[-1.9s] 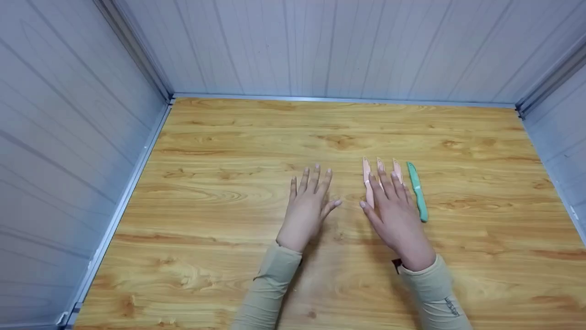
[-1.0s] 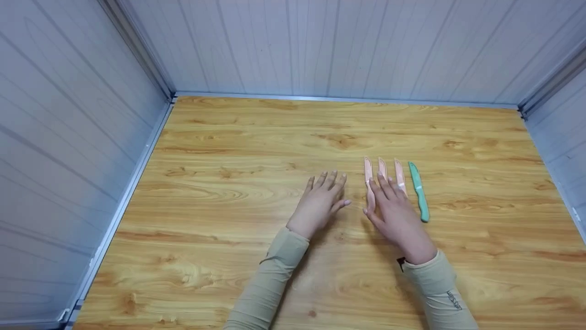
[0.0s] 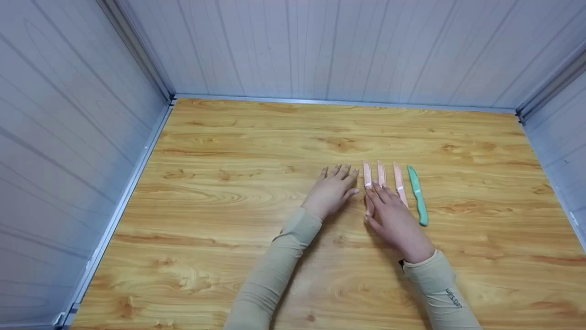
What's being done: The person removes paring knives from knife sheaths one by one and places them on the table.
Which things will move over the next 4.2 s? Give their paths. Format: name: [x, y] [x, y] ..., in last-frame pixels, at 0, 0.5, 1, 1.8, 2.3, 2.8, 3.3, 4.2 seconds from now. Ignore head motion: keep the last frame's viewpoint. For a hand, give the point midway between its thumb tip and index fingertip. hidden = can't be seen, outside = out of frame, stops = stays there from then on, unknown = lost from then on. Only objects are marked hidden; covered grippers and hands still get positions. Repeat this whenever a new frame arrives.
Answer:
left hand: [355, 178] [362, 173] stops

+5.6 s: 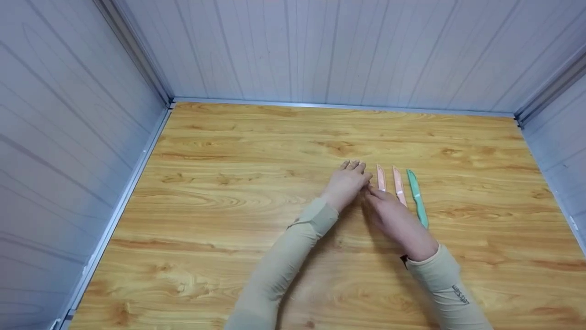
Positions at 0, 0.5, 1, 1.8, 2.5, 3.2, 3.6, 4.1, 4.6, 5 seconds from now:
pink paring knife with white blade: [368, 189] [364, 190] [360, 192] [356, 196] [354, 200] [355, 204] stops
pink knife sheath: hidden hidden hidden [347, 196] [342, 201] [345, 206] [345, 208] [343, 208] [340, 207] [338, 206]
left hand: [363, 179] [359, 183] [354, 188] [347, 196] [344, 203] [347, 207] [347, 210] [347, 210] [345, 206] [342, 206]

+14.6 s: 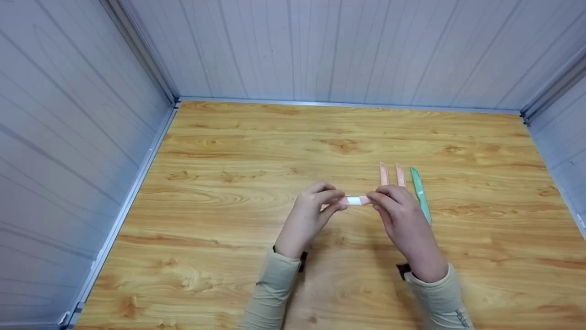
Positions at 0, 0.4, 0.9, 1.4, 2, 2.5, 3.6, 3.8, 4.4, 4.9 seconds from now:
pink paring knife with white blade: [363, 200] [364, 199] [366, 200] [367, 199] [369, 199] [372, 198] stops
left hand: [343, 199] [343, 199] [342, 199] [342, 199] [341, 198] [340, 197] [332, 194] stops
right hand: [367, 199] [368, 199] [371, 198] [371, 198] [373, 198] [376, 196] [384, 193] [385, 193] [381, 195] [379, 199]

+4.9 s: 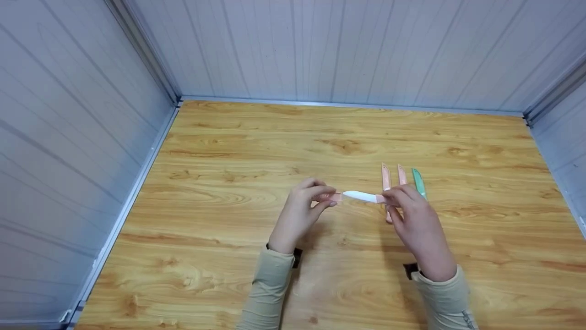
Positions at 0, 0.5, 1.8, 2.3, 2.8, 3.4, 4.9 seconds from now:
pink paring knife with white blade: [378, 199] [376, 197] [368, 201] [369, 201] [367, 208] [366, 213] [366, 213]
pink knife sheath: [331, 198] [334, 200] [342, 204] [341, 205] [346, 213] [349, 216] [352, 214]
left hand: [333, 195] [336, 198] [339, 201] [339, 202] [342, 207] [347, 212] [346, 211]
right hand: [381, 200] [374, 199] [365, 207] [365, 205] [362, 210] stops

